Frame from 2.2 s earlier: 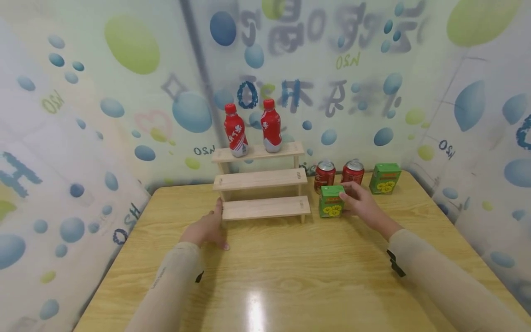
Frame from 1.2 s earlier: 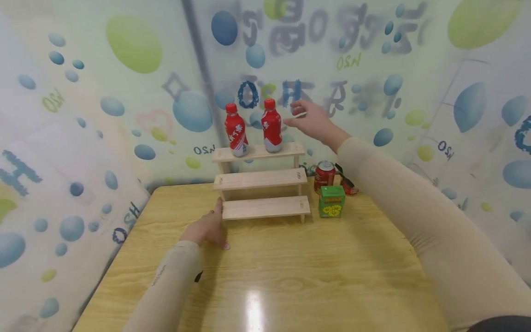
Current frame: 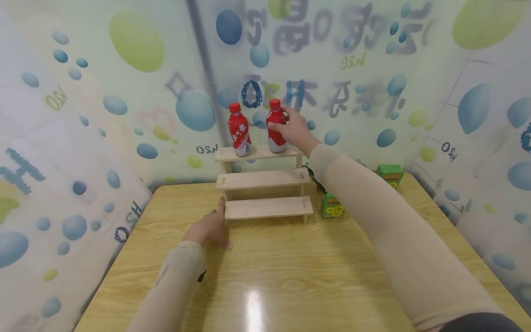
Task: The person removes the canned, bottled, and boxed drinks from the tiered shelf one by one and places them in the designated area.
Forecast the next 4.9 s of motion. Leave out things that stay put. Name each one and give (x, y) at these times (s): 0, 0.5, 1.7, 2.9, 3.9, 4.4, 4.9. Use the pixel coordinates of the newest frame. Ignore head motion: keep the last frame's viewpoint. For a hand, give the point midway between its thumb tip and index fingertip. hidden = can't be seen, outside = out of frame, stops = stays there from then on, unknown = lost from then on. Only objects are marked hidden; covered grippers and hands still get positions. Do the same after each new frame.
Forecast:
red and white plastic bottle: (276, 127) (284, 125) (350, 146) (367, 193) stops
right hand: (270, 115) (280, 112) (347, 133) (365, 182) (364, 187) stops

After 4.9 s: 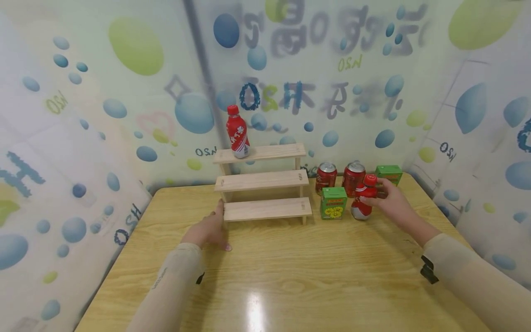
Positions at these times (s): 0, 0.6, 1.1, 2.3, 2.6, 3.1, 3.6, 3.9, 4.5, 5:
red and white plastic bottle: (237, 133) (237, 133) (237, 133) (237, 133) (237, 133) (236, 133) (237, 134) (238, 132) (263, 153) (341, 184)
right hand: (362, 188) (363, 171) (353, 156) (267, 124) (248, 122) (228, 122) (229, 121) (231, 120) (258, 138) (342, 173)

